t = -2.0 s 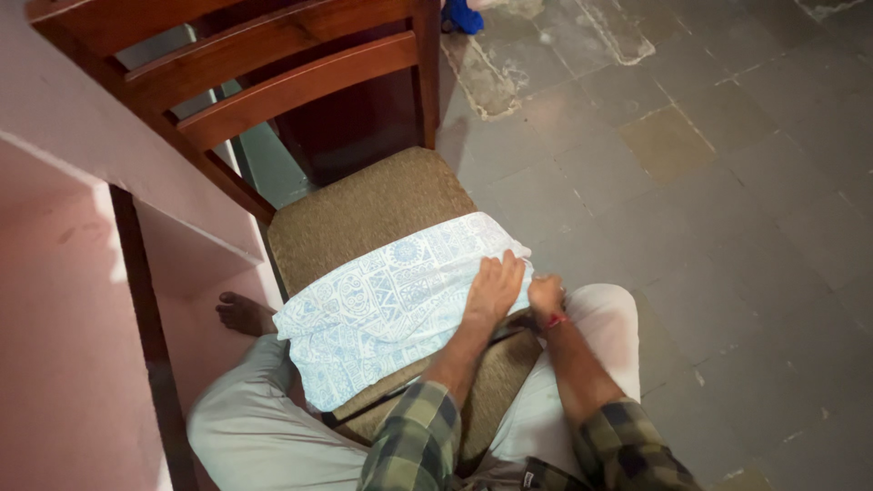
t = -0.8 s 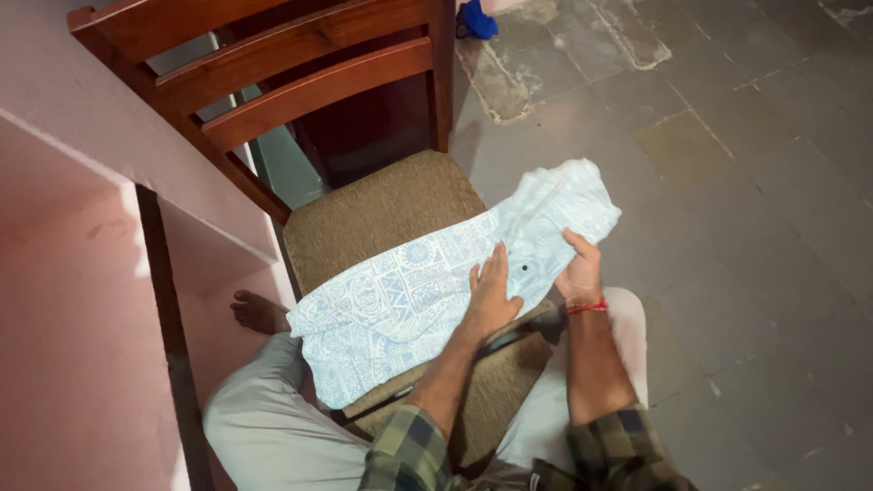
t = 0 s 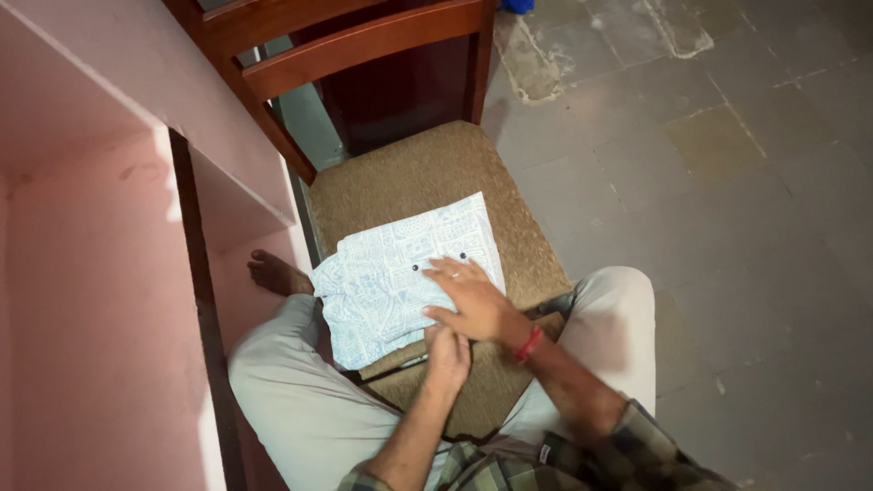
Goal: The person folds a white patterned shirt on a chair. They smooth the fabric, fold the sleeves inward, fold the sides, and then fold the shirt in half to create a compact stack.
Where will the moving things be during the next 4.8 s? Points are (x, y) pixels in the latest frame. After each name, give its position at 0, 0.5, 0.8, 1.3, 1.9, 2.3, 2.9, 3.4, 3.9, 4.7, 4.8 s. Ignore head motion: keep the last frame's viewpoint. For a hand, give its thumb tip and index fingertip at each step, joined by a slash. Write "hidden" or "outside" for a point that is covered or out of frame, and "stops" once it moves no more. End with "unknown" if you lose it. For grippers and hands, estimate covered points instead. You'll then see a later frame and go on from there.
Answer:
left hand: (451, 307)/(444, 289) (410, 316)/(410, 307) (389, 317)/(391, 312) (391, 325)/(367, 333) (406, 322)/(361, 338) (401, 336)/(389, 316) (380, 428)/(377, 398) (426, 271)/(414, 254) (475, 211)/(467, 208) (441, 285)/(407, 258) (423, 280)/(389, 259)
right hand: (426, 312)/(426, 271) (492, 296)/(474, 264) (495, 302)/(479, 268) (488, 321)/(479, 273) (480, 327)/(478, 283) (481, 324)/(481, 284) (485, 332)/(480, 294) (473, 303)/(481, 266) (500, 298)/(506, 294) (463, 271)/(470, 235) (468, 267)/(478, 234)

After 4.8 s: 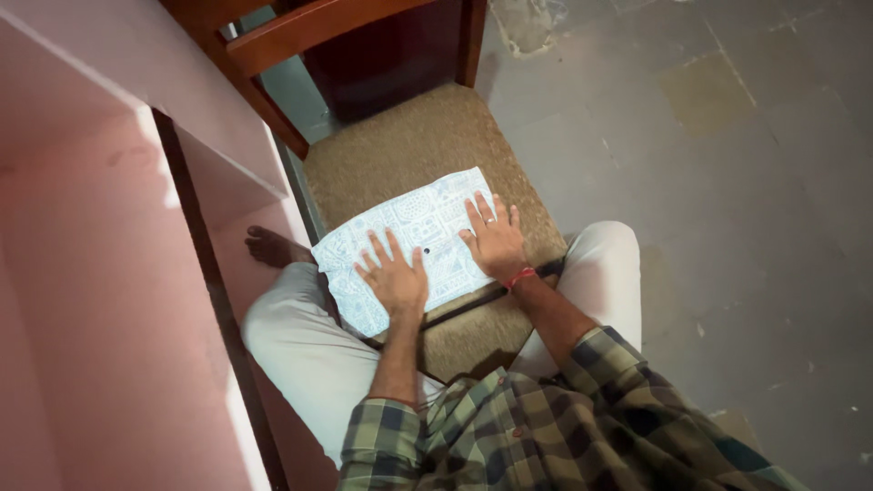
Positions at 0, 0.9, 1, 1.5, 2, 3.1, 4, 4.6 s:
white and blue patterned shirt: (409, 251) (429, 241) (430, 242) (441, 240) (440, 236) (450, 230) (440, 237) (440, 242)
left hand: (417, 248)/(383, 229) (398, 250)/(361, 239) (365, 248)/(324, 250) (430, 206)/(406, 177) (488, 170)/(475, 163) (497, 155)/(488, 160) (497, 234)/(496, 192) (490, 273)/(472, 240)
right hand: (460, 232)/(468, 200) (522, 206)/(543, 184) (500, 220)/(517, 192) (499, 246)/(540, 232) (535, 238)/(532, 235) (535, 230)/(538, 222) (507, 242)/(518, 243) (501, 213)/(516, 185)

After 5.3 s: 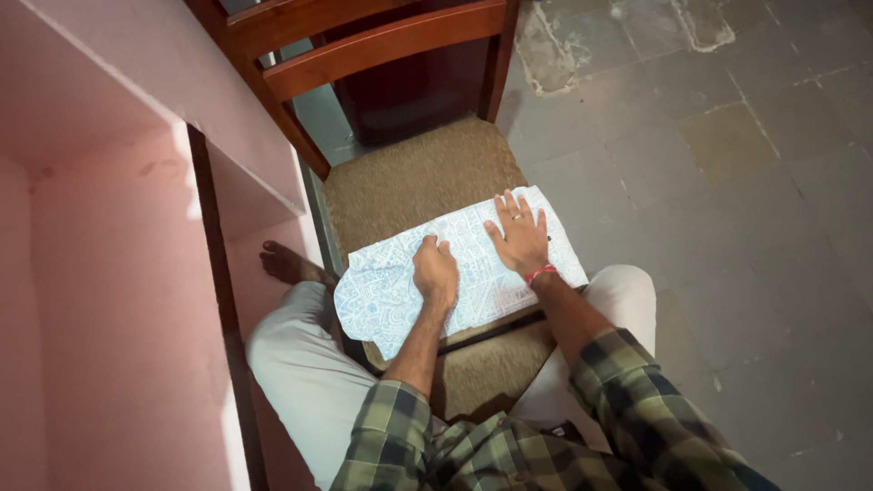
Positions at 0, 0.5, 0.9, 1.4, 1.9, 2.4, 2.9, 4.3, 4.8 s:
white and blue patterned shirt: (460, 270) (460, 267) (459, 268) (433, 270) (441, 268) (472, 251) (481, 252) (460, 263) (463, 254)
left hand: (445, 242)/(436, 238) (362, 277)/(364, 289) (373, 289)/(378, 289) (343, 285)/(340, 269) (390, 269)/(389, 255) (545, 251)/(513, 224) (446, 213)/(436, 198) (414, 235)/(405, 223) (408, 222)/(397, 228)
right hand: (488, 225)/(500, 197) (445, 281)/(444, 243) (439, 278)/(441, 240) (461, 270)/(456, 238) (422, 272)/(414, 246) (533, 240)/(515, 231) (518, 253)/(527, 242) (495, 232)/(502, 210) (506, 213)/(514, 210)

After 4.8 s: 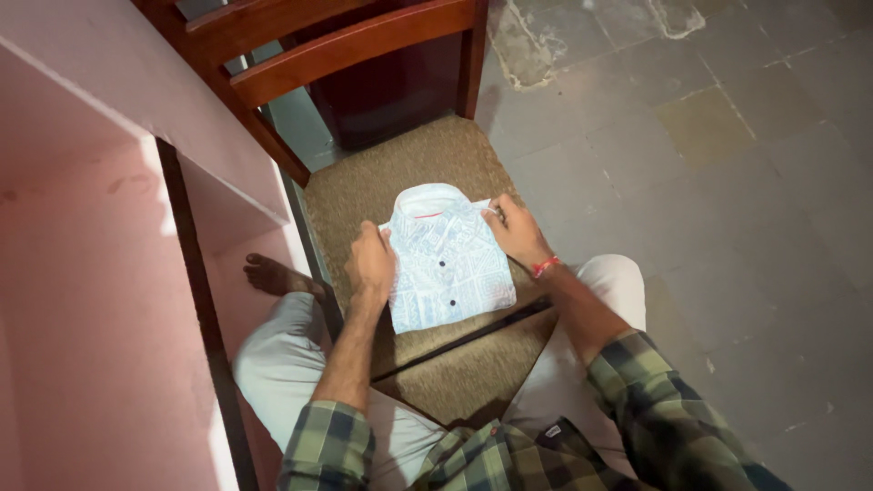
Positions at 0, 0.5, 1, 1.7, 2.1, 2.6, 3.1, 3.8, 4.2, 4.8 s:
white and blue patterned shirt: (445, 259) (436, 258) (436, 260) (439, 264) (440, 261) (437, 264) (441, 266) (441, 261) (443, 287) (445, 288)
left hand: (386, 230)/(376, 237) (384, 250)/(366, 250) (390, 280)/(389, 288) (436, 267)/(389, 247) (411, 253)/(372, 235) (420, 268)/(386, 243) (394, 258)/(385, 235) (388, 230)/(379, 228) (387, 267)/(382, 277) (415, 244)/(379, 245)
right hand: (485, 215)/(493, 211) (480, 242)/(500, 227) (481, 259)/(489, 246) (444, 268)/(469, 229) (461, 242)/(482, 207) (469, 253)/(485, 221) (472, 236)/(467, 215) (472, 214)/(486, 207) (472, 238)/(487, 223) (426, 266)/(432, 253)

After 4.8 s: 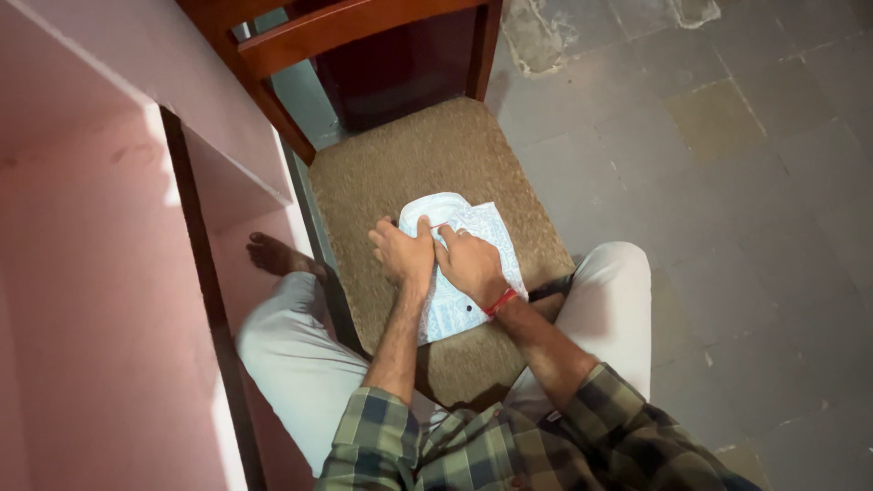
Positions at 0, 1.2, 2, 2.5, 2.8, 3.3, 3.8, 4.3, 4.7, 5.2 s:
left hand: (425, 222)/(388, 222) (467, 218)/(475, 212) (438, 223)/(419, 214) (397, 237)/(404, 234) (403, 234)/(409, 226) (414, 237)/(414, 234) (398, 239)/(407, 236) (406, 242)/(392, 239) (402, 247)/(404, 236) (406, 250)/(404, 235)
right hand: (435, 244)/(442, 232) (480, 244)/(471, 236) (486, 250)/(481, 246) (482, 261)/(483, 243) (451, 239)/(450, 218) (436, 222)/(436, 225) (436, 220)/(433, 229) (439, 220)/(441, 212) (428, 275)/(434, 249) (438, 292)/(425, 283)

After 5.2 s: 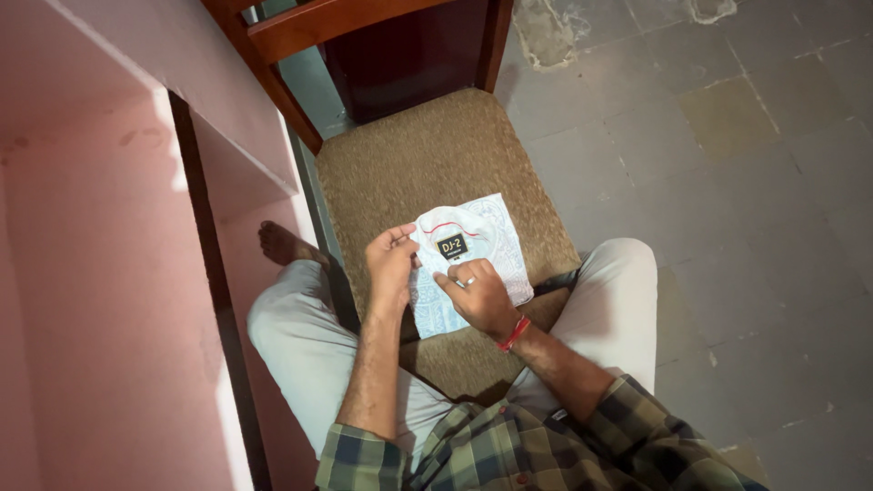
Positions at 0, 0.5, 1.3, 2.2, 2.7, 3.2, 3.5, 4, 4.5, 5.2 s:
left hand: (415, 243)/(414, 229) (411, 242)/(406, 226) (416, 239)/(400, 219) (416, 250)/(428, 232) (426, 252)/(428, 234) (400, 243)/(393, 241) (392, 239)/(391, 242) (393, 248)/(398, 251) (380, 231)/(382, 233) (395, 238)/(392, 250)
right hand: (449, 285)/(435, 276) (446, 280)/(452, 269) (463, 229)/(472, 211) (485, 227)/(467, 216) (469, 231)/(463, 220) (490, 218)/(496, 211) (500, 199)/(505, 200) (499, 211)/(497, 218) (497, 196)/(503, 200) (500, 214)/(508, 210)

